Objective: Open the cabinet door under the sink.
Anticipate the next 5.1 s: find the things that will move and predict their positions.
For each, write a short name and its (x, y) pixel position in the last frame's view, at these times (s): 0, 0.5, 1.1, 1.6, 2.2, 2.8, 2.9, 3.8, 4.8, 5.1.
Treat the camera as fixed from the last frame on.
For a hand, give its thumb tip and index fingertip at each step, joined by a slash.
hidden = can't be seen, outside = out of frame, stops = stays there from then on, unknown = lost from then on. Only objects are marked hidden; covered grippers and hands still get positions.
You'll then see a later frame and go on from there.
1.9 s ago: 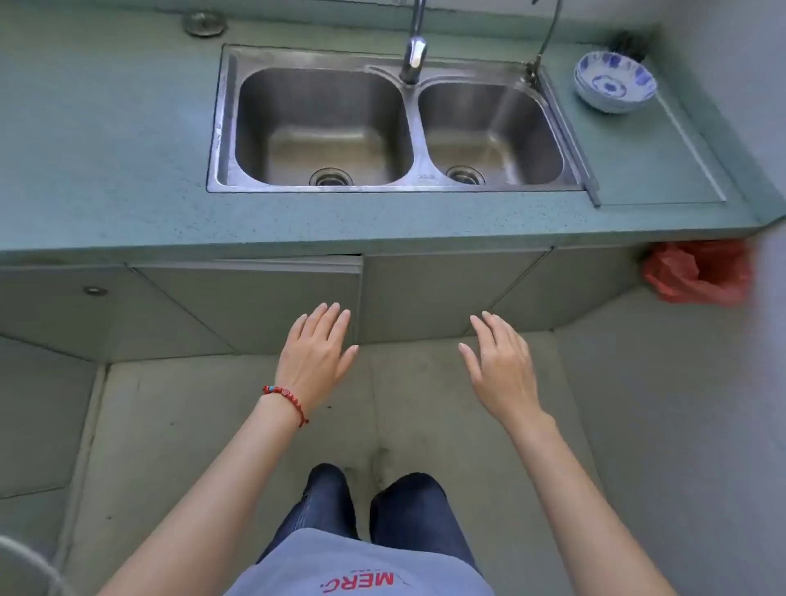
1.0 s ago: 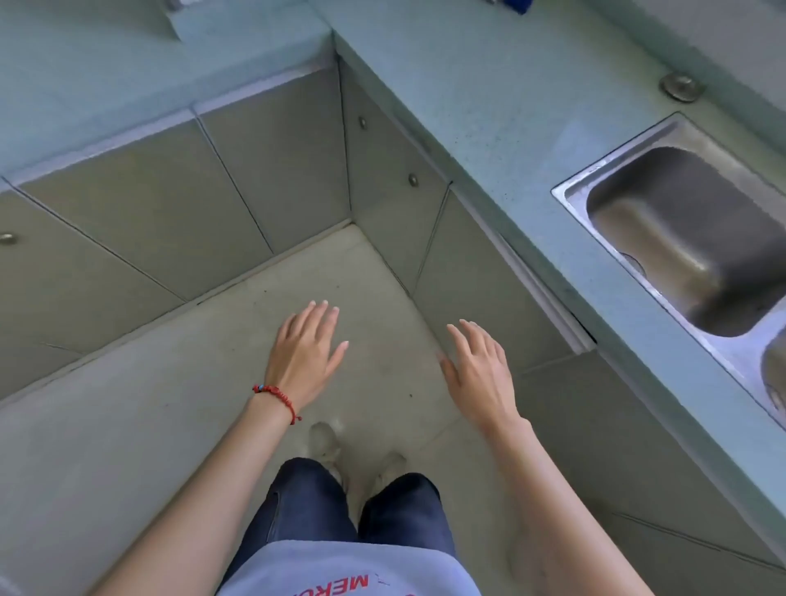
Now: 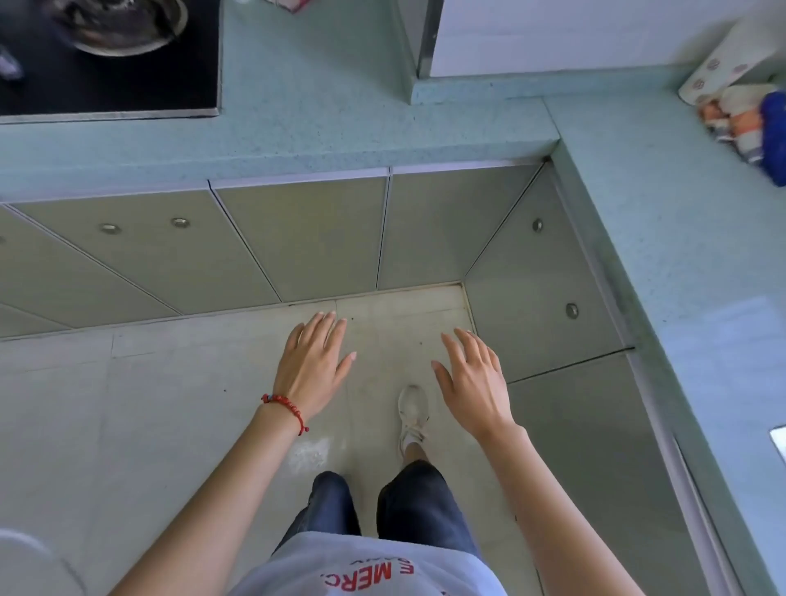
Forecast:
olive cabinet door, left-hinged: (313, 237) (313, 237) (313, 237) (307, 238) (313, 235) (297, 247) (293, 250) (281, 269) (272, 291) (266, 296)
olive cabinet door, right-hinged: (445, 225) (445, 225) (445, 225) (455, 222) (457, 216) (472, 226) (475, 229) (496, 247) (507, 260) (513, 261)
left hand: (349, 352)/(337, 322) (385, 246)/(369, 226) (380, 209)/(366, 195) (372, 176)/(368, 178) (375, 176)/(374, 163) (372, 206)/(375, 204) (370, 212)/(373, 211) (344, 266)/(343, 267) (289, 313)/(294, 322) (278, 329)/(290, 336)
right hand: (438, 360)/(448, 334) (454, 235)/(456, 218) (428, 205)/(430, 195) (414, 175)/(414, 168) (409, 173)/(409, 161) (425, 209)/(428, 208) (430, 217)/(434, 216) (486, 262)/(493, 263) (539, 288)/(539, 288) (553, 291)/(551, 290)

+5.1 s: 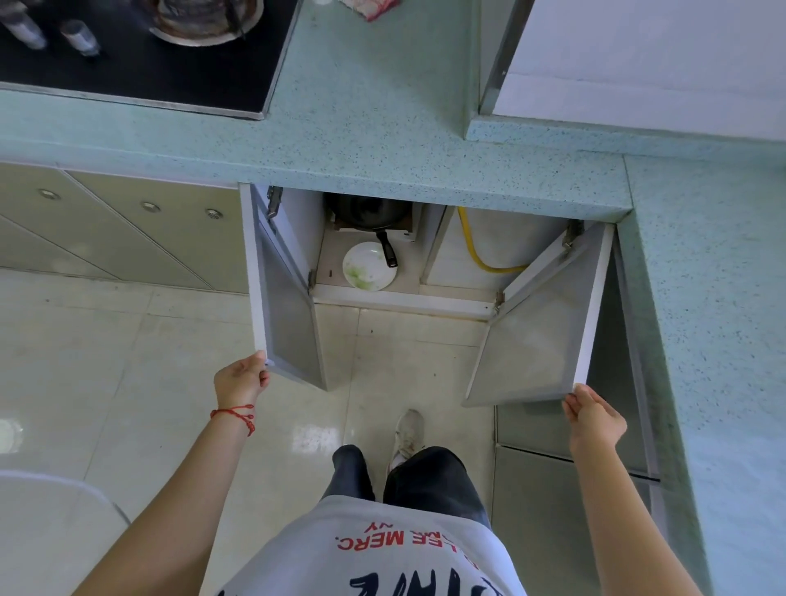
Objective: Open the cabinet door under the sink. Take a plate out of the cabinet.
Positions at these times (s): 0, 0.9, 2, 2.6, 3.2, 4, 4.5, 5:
olive cabinet door, left-hinged: (282, 299) (203, 304) stops
olive cabinet door, right-hinged: (547, 326) (550, 345) stops
white plate with green flowers: (370, 265) (370, 265) (370, 265) (370, 265) (370, 265) (370, 268) (368, 273) (363, 282)
left hand: (264, 353)/(272, 364) (313, 370)/(306, 357) (363, 300)/(355, 283) (353, 276)/(347, 264) (353, 278)/(348, 265) (348, 274)/(346, 268) (347, 282)/(346, 273) (341, 290)/(337, 284)
right hand: (575, 387)/(573, 385) (445, 372)/(449, 361) (408, 295)/(414, 281) (394, 279)/(400, 269) (392, 277)/(397, 268) (386, 271)/(393, 265) (386, 275)/(390, 269) (385, 280)/(387, 278)

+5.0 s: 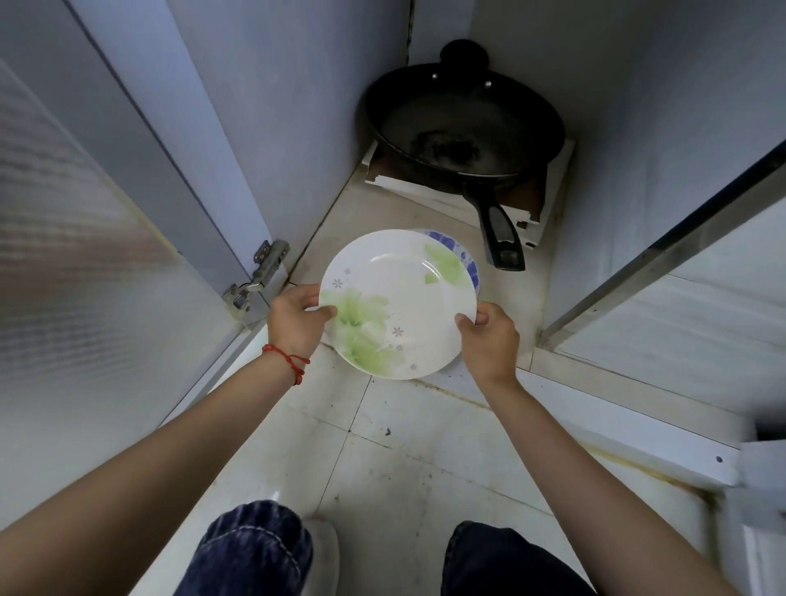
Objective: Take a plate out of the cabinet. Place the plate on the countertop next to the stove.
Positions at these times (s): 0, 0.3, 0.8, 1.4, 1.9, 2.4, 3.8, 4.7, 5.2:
white plate with green flowers: (398, 304) (377, 303) (361, 269) (425, 198) (432, 168) hidden hidden hidden hidden
left hand: (334, 309)/(331, 291) (306, 309)/(302, 286) (259, 280)/(255, 251) (299, 212)/(295, 171) (167, 199)/(177, 129) unknown
right hand: (460, 313)/(465, 309) (446, 310)/(451, 308) (455, 277)/(464, 261) (548, 210)/(557, 189) (683, 204)/(717, 158) unknown

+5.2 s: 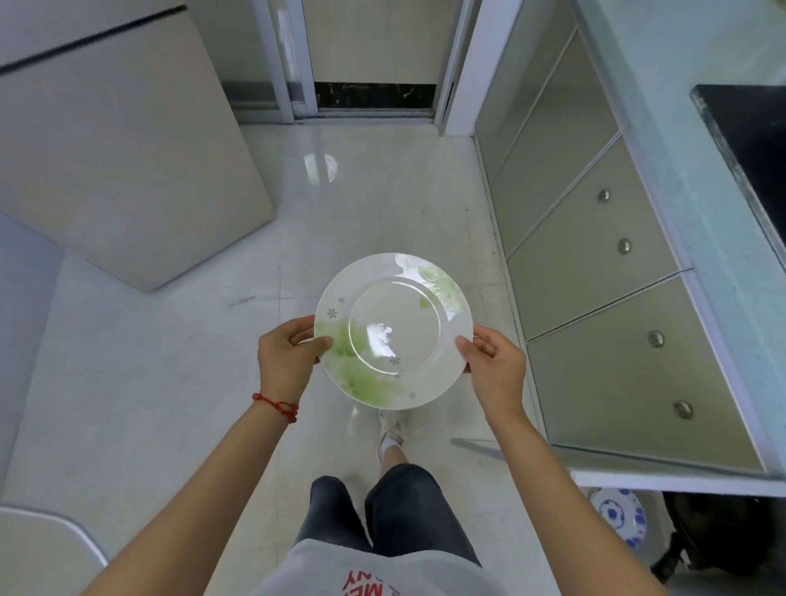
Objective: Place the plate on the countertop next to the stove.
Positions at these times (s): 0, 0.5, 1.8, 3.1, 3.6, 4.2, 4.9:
white plate with green flowers: (393, 331) (410, 196) (442, 22) (587, 14) (644, 32) (687, 33) (711, 37)
left hand: (327, 342)/(327, 317) (354, 204)/(352, 182) (397, 19)/(401, 2) outside (614, 11)/(632, 3) (660, 14)/(671, 13) (689, 13)/(697, 12)
right hand: (459, 340)/(462, 324) (467, 204)/(468, 192) (481, 39)/(485, 27) (597, 50)/(608, 34) (663, 62)/(669, 59) (704, 61)/(715, 45) (730, 62)/(732, 64)

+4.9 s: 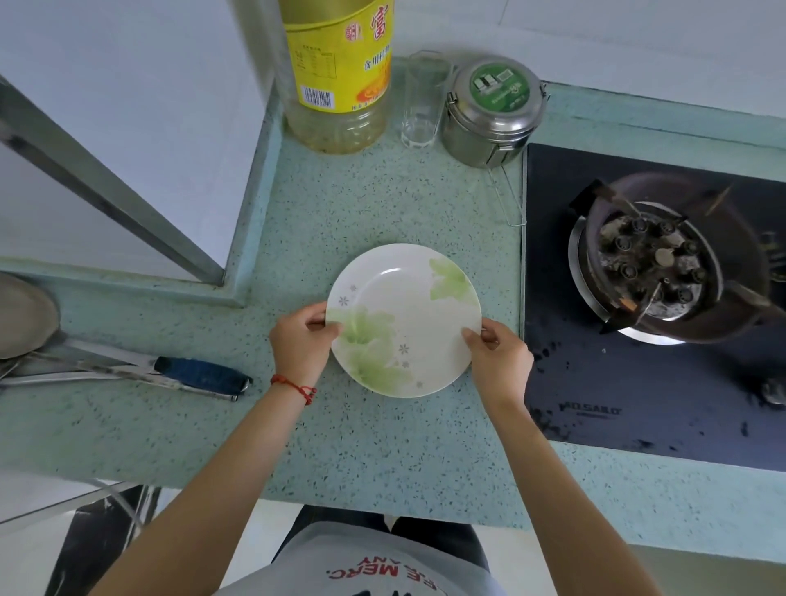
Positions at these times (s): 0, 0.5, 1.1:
white plate with green flowers: (403, 320) (404, 302) (405, 283)
left hand: (338, 325)/(335, 303) (343, 305)/(334, 286) (342, 286)/(334, 269)
right hand: (468, 328)/(468, 322) (469, 310)/(468, 315) (468, 292)/(470, 304)

